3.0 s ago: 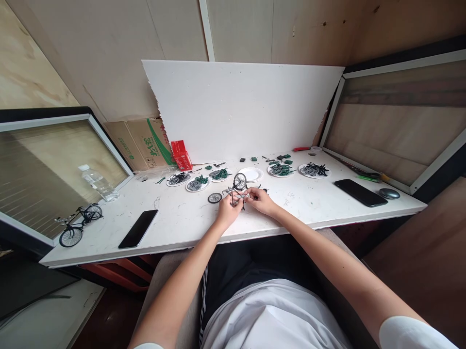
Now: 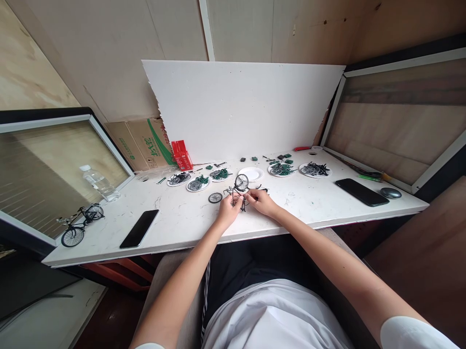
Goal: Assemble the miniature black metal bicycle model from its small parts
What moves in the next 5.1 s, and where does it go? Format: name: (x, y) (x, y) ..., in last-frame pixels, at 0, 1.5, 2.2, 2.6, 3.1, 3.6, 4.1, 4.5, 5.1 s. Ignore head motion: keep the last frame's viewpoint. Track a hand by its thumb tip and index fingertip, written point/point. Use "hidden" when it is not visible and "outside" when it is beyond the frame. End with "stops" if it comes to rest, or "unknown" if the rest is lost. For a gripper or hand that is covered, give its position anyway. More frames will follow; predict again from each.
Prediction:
partly assembled miniature black bicycle frame with one wheel: (240, 191) (236, 187) (236, 188) (235, 188) (225, 186) stops
small black bicycle rear rack: (266, 190) (266, 190) (266, 190) (266, 190) hidden hidden hidden hidden (248, 186)
left hand: (244, 197)/(243, 198) (243, 194)/(244, 195) (241, 196)/(243, 192) (241, 195)/(242, 191) (233, 191)/(233, 190) stops
right hand: (245, 195)/(247, 202) (245, 193)/(247, 206) (244, 195)/(246, 208) (243, 196)/(246, 209) (264, 184)/(259, 181) (264, 192)/(256, 191) (261, 193)/(256, 196) (261, 196)/(257, 197) (258, 194)/(250, 191)

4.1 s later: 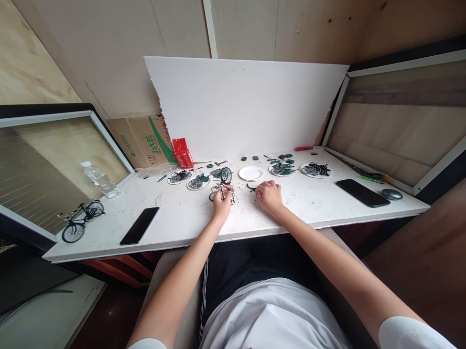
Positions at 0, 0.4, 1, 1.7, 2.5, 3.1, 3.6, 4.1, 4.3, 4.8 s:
partly assembled miniature black bicycle frame with one wheel: (226, 184) (226, 185) (227, 185) (228, 185) (236, 187) stops
small black bicycle rear rack: hidden hidden (249, 185) (249, 184) (244, 193) (245, 197) (244, 198) (243, 202) stops
left hand: (231, 192)/(232, 188) (231, 192)/(232, 189) (232, 192)/(233, 189) (233, 193)/(234, 190) (240, 195)/(241, 193) stops
right hand: (261, 193)/(257, 196) (261, 195)/(257, 196) (258, 193)/(251, 190) (255, 190)/(248, 182) (249, 197)/(241, 195) (251, 196)/(242, 190) (253, 195)/(245, 193) (252, 199)/(242, 199) (250, 199)/(242, 197) (245, 197)/(243, 194)

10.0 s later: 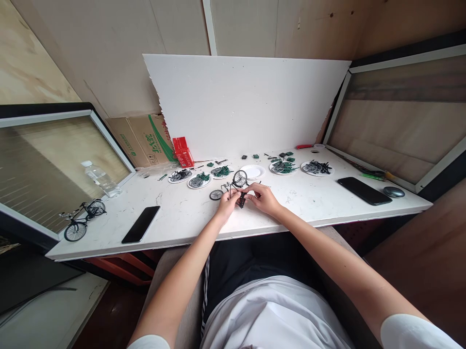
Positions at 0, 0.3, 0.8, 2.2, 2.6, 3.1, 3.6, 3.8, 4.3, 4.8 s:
partly assembled miniature black bicycle frame with one wheel: (238, 187) (239, 187) (239, 187) (238, 187) (239, 187) (241, 190) (240, 188) (240, 187) (239, 187) (227, 182)
small black bicycle rear rack: (241, 202) (241, 202) (241, 202) (241, 201) (241, 202) (243, 202) (246, 195) (245, 195) (245, 194) (236, 189)
left hand: (242, 192)/(242, 192) (243, 193)/(243, 192) (243, 193)/(243, 192) (243, 195)/(243, 191) (243, 195)/(243, 192) (244, 197)/(239, 190) (250, 201)/(246, 190) (250, 200)/(249, 192) (249, 199)/(248, 193) (241, 193)/(239, 188)
right hand: (245, 195)/(243, 193) (246, 196)/(241, 194) (246, 196)/(241, 194) (245, 195)/(243, 194) (245, 196)/(243, 194) (247, 196)/(244, 195) (248, 193)/(250, 192) (249, 192)/(249, 192) (252, 186)/(249, 189) (252, 194)/(252, 197)

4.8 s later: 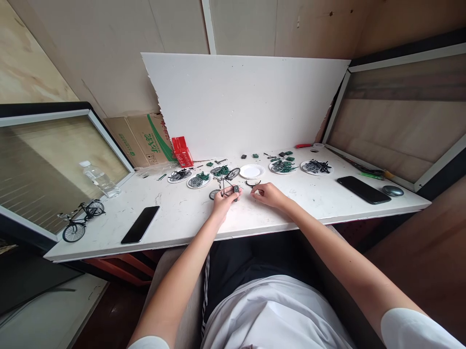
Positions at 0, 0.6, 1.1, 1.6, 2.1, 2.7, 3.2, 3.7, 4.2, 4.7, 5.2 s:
partly assembled miniature black bicycle frame with one wheel: (227, 182) (227, 182) (228, 183) (229, 183) (229, 184) (233, 185) (236, 188) stops
right hand: (252, 194)/(252, 197) (255, 202)/(257, 204) (257, 201)/(261, 205) (257, 201)/(260, 204) (257, 201)/(257, 204) (250, 196)/(248, 196) (245, 197)/(243, 196) stops

